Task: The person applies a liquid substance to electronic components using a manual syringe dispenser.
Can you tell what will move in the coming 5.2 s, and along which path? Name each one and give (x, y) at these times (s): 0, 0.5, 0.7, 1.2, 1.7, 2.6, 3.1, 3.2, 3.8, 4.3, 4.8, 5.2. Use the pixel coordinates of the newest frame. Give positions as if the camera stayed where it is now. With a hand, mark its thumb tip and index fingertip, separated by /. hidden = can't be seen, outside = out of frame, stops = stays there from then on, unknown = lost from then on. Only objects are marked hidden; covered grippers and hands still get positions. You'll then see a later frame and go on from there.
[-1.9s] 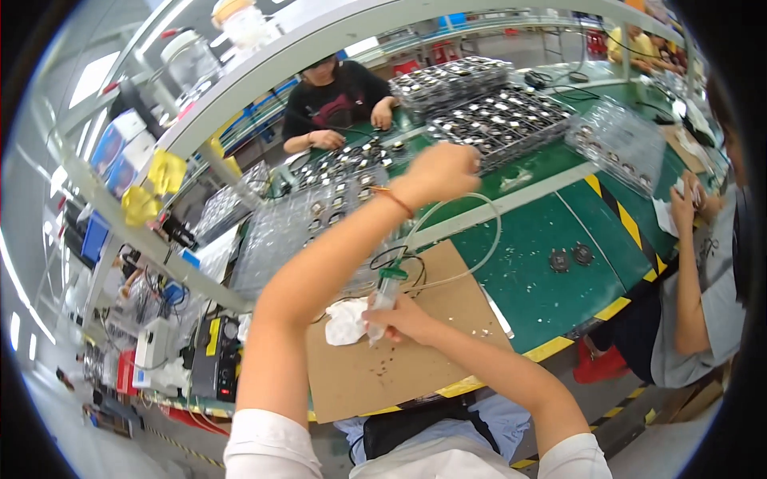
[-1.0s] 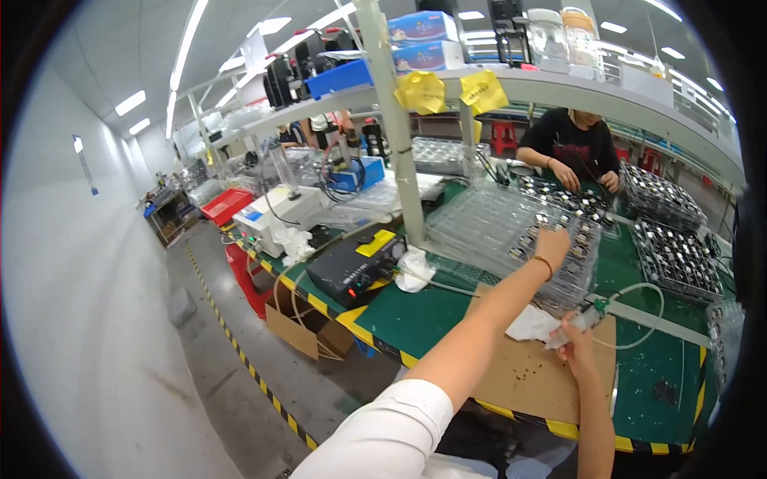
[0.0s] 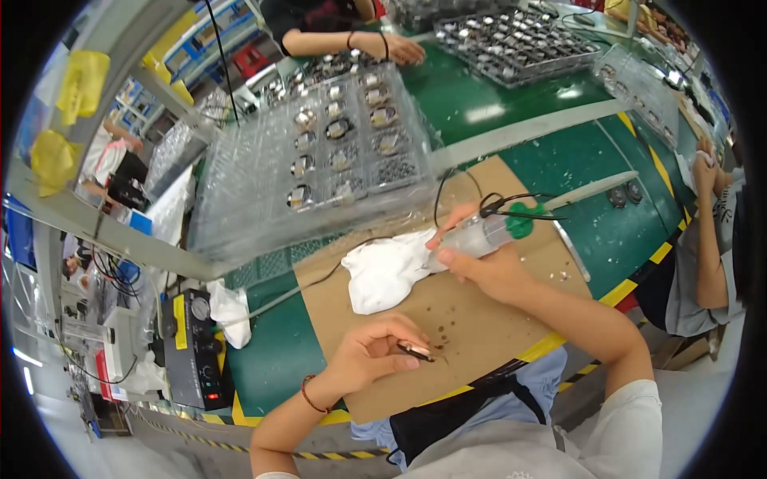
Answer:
clear syringe dispenser with green cap: (479, 237) (478, 255) (477, 257) (463, 285) (451, 299) (453, 294) (455, 293) (455, 293) (461, 289) (462, 296) stops
left hand: (419, 365)/(423, 342) (421, 367)/(419, 341) (416, 363)/(418, 342) (416, 346)/(413, 321) (417, 353)/(419, 330) stops
right hand: (441, 256)/(449, 228) (442, 276)/(450, 240) (442, 282)/(452, 244) (452, 306)/(454, 262) (432, 339)/(435, 287) (435, 333)/(438, 285) (435, 323)/(442, 281) (435, 321)/(442, 279) (439, 317)/(446, 274) (442, 335)/(447, 283) (440, 339)/(445, 287) (438, 344)/(443, 288)

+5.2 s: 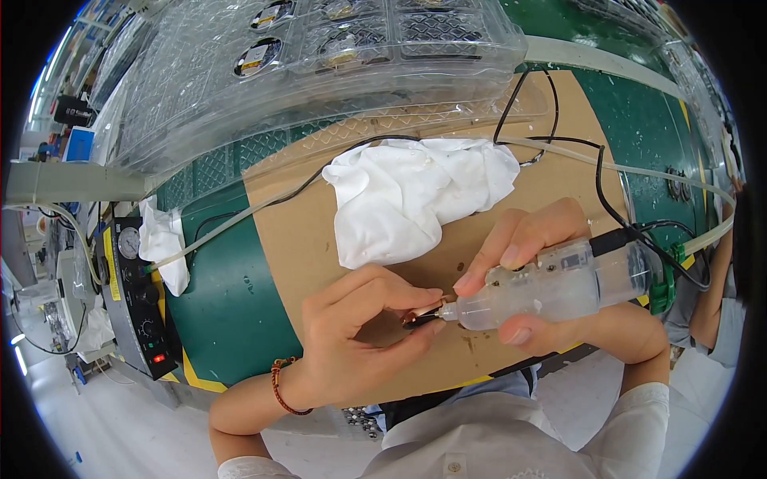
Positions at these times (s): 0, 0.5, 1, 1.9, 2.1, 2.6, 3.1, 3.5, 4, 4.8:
clear syringe dispenser with green cap: (551, 287) (562, 278) (564, 275) (566, 272) (566, 271) (566, 272) (565, 278) stops
left hand: (429, 323)/(435, 295) (431, 325)/(424, 296) (432, 326)/(423, 287) (428, 330)/(417, 279) (430, 327)/(416, 278) (429, 323)/(426, 275) (429, 325)/(432, 293) (429, 328)/(424, 290) (428, 328)/(427, 288) (430, 327)/(435, 290)
right hand: (492, 353)/(518, 252) (509, 349)/(532, 243) (511, 345)/(535, 239) (518, 339)/(536, 235) (519, 339)/(538, 234) (514, 340)/(536, 240) (511, 346)/(535, 243) (508, 350)/(533, 246) stops

